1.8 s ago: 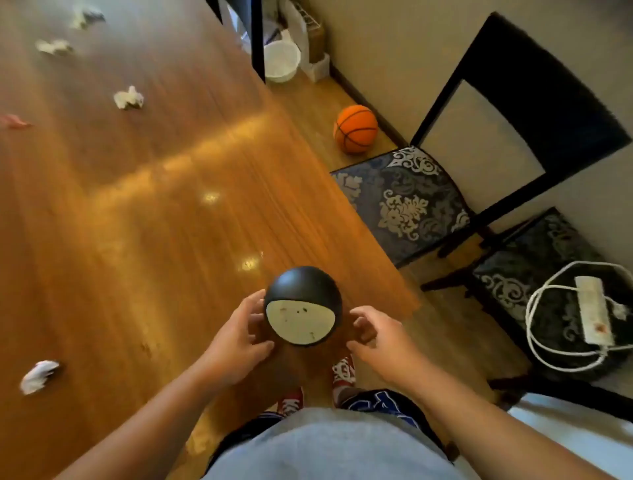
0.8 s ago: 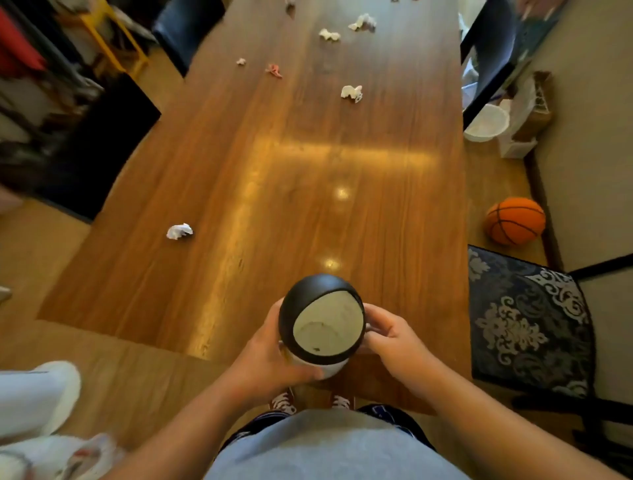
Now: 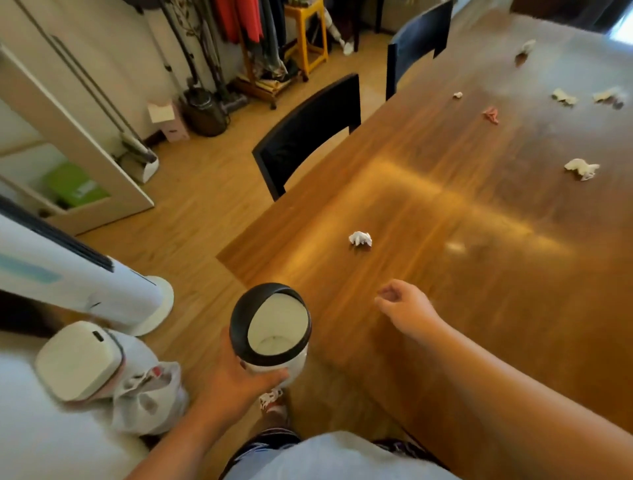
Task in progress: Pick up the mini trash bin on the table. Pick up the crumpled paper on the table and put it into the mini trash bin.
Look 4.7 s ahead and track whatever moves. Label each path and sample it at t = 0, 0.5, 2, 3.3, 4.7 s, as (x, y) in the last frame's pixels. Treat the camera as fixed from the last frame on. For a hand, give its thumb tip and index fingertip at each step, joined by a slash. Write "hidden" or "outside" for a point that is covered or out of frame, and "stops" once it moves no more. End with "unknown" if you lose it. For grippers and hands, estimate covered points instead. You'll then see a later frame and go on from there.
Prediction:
mini trash bin with black domed lid: (271, 332) (217, 255) (131, 230) (138, 96) (315, 19)
crumpled white paper wad: (360, 239) (356, 238) (139, 237) (143, 102) (314, 23)
left hand: (290, 376)/(257, 314) (217, 283)/(205, 235) (142, 255)/(114, 218) (141, 110)/(126, 85) (305, 21)/(316, 11)
right hand: (377, 298)/(378, 292) (343, 229)/(360, 229) (199, 269)/(203, 264) (235, 150)/(237, 153) (327, 96)/(325, 98)

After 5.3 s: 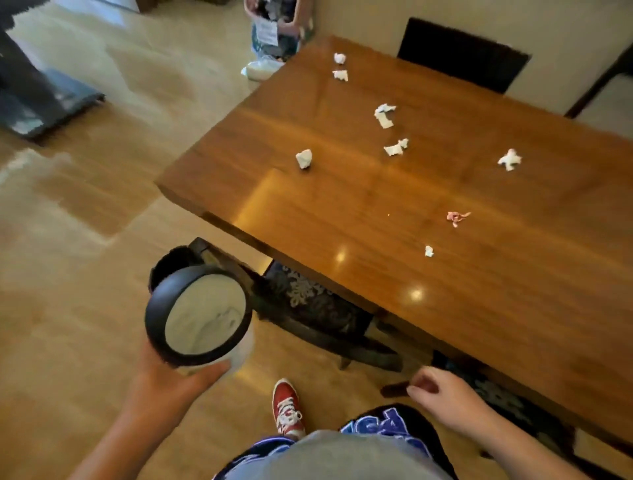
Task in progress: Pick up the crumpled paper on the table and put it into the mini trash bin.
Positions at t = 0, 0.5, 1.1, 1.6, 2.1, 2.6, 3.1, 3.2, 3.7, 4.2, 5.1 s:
mini trash bin with black domed lid: (201, 319) (375, 199) (406, 201) (407, 196) (408, 185) (414, 188) (408, 205) (409, 205) (424, 188) (465, 144) (401, 203)
crumpled white paper wad: (220, 323) (382, 210) (412, 208) (405, 201) (406, 192) (411, 194) (405, 213) (407, 212) hidden hidden hidden
tiny white paper scrap: (429, 251) (429, 251) (431, 250) (530, 127) hidden hidden hidden hidden hidden hidden hidden
crumpled pink paper scrap: (456, 218) (456, 218) (456, 218) (456, 218) (456, 218) (455, 220) (536, 139) (548, 124) (419, 190) (461, 149) (395, 207)
crumpled star-shaped white paper: (509, 159) (509, 159) (509, 159) (509, 159) (509, 159) (509, 159) (509, 159) (509, 159) (509, 159) (511, 157) (446, 244)
left hand: (231, 366)/(188, 300) (386, 236)/(358, 182) (423, 231)/(388, 190) (415, 230)/(390, 178) (418, 216)/(389, 171) (424, 219)/(395, 172) (414, 242)/(394, 188) (415, 240)/(394, 188) (431, 219)/(408, 171) (478, 171)/(446, 135) (416, 238)/(383, 188)
right hand: (403, 388)/(406, 390) (449, 286)/(449, 281) (432, 248)/(426, 247) (513, 137)/(522, 123) (454, 223)/(467, 208) (455, 220)/(454, 222) (528, 145)/(536, 131) (531, 135)/(543, 117) (471, 205)/(474, 200) (502, 161)/(516, 150) (446, 234)/(449, 226)

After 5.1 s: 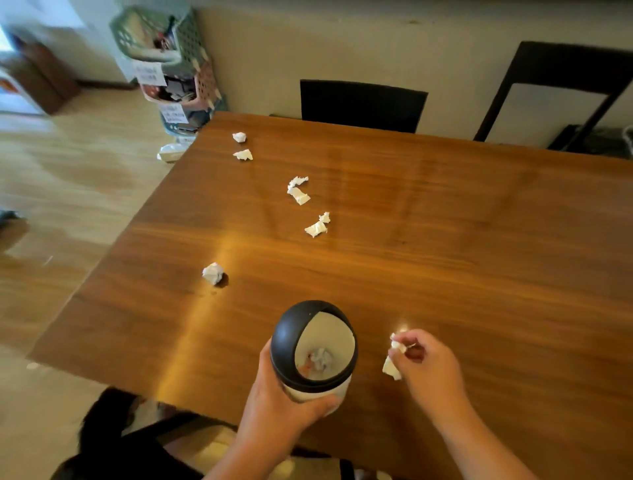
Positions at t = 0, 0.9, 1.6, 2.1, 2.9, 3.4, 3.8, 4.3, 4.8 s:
mini trash bin with black domed lid: (315, 352) outside (165, 363) (136, 289) (184, 281) (215, 262) (232, 242) (231, 244) (188, 309)
large crumpled white paper ball: (213, 274) (213, 274) (213, 274) (214, 272) (218, 210) hidden hidden hidden hidden
twisted white paper scrap: (318, 226) (318, 226) (318, 226) (318, 226) (318, 226) (318, 226) (319, 224) (317, 236) (276, 348)
left hand: (342, 409)/(290, 332) outside/(249, 441) (181, 413)/(141, 345) (145, 321)/(121, 279) (185, 316)/(174, 267) (216, 296)/(208, 250) (234, 272)/(221, 233) (234, 272)/(222, 236) (181, 353)/(182, 293)
right hand: (390, 349)/(390, 341) outside (279, 360)/(285, 356) (204, 274)/(215, 254) (198, 210)/(212, 189) (224, 248)/(244, 240) (309, 229)/(325, 211) (313, 234)/(312, 236) (265, 338)/(259, 341)

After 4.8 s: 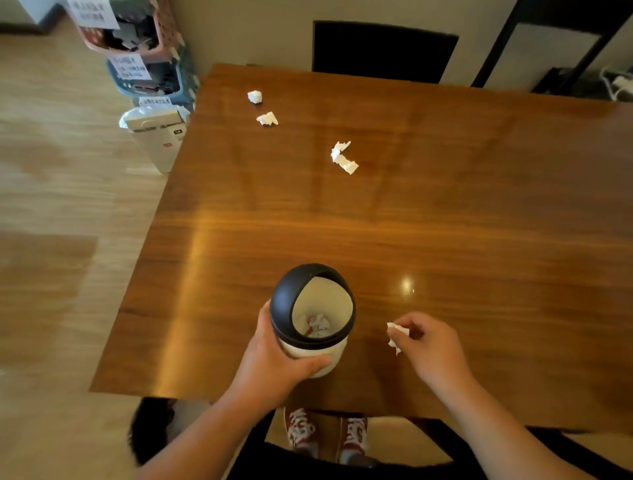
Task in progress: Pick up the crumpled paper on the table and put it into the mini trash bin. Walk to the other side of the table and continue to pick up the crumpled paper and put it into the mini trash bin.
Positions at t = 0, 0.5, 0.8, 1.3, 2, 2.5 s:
mini trash bin with black domed lid: (313, 314) (326, 452) outside outside hidden outside
twisted white paper scrap: (397, 336) outside hidden hidden hidden hidden
left hand: (334, 365)/(290, 296) outside/(278, 423) outside outside unknown
right hand: (386, 328)/(387, 333) outside outside outside outside outside

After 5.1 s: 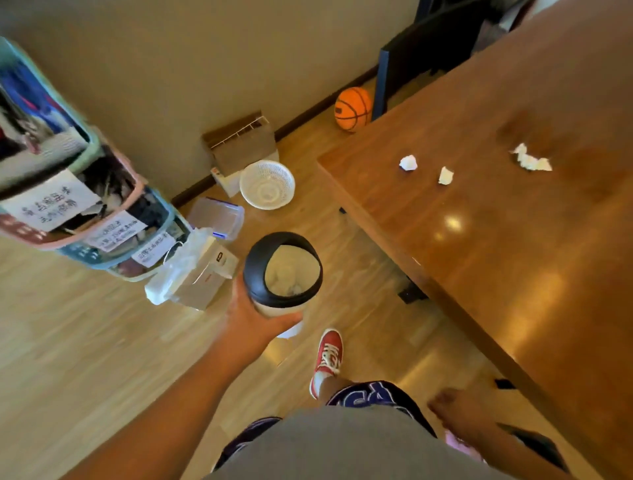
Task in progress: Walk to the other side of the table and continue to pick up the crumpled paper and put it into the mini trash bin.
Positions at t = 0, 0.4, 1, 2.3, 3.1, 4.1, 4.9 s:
mini trash bin with black domed lid: (283, 277) (274, 224) (340, 92) (398, 98) (392, 100) (466, 91) (497, 98)
small folded white paper scrap: (446, 176) (446, 176) (446, 176) (446, 176) (435, 203) hidden hidden
left hand: (296, 317)/(261, 269) (293, 257)/(257, 216) (341, 125)/(334, 70) (394, 130)/(391, 82) (389, 131)/(387, 82) (457, 122)/(463, 72) (490, 123)/(490, 84)
right hand: (434, 401)/(437, 416) (377, 271)/(380, 275) (404, 153)/(413, 146) (441, 91)/(457, 87) (435, 198)/(430, 199) (524, 121)/(538, 124) (529, 158)/(530, 162)

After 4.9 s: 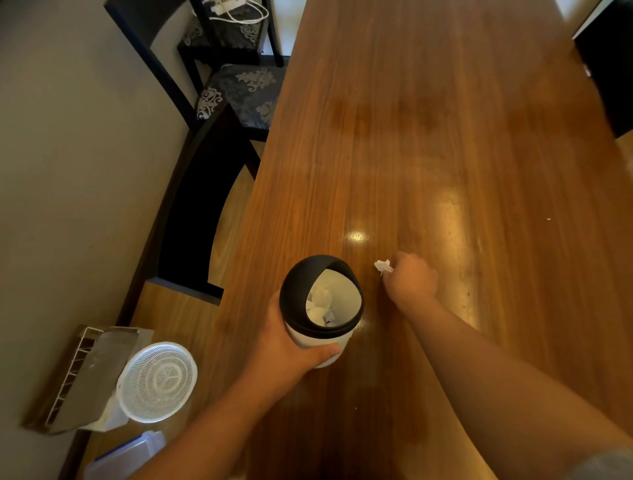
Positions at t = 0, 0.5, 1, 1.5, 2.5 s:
mini trash bin with black domed lid: (321, 304) (286, 357) (245, 438) (286, 447) (377, 415)
long curved white paper scrap: (384, 266) (378, 377) outside hidden hidden
left hand: (339, 351)/(300, 286) (304, 411)/(266, 334) outside/(227, 403) outside/(263, 414) outside/(352, 381)
right hand: (393, 270)/(395, 269) (374, 368)/(374, 373) outside outside/(329, 457) outside/(503, 427)

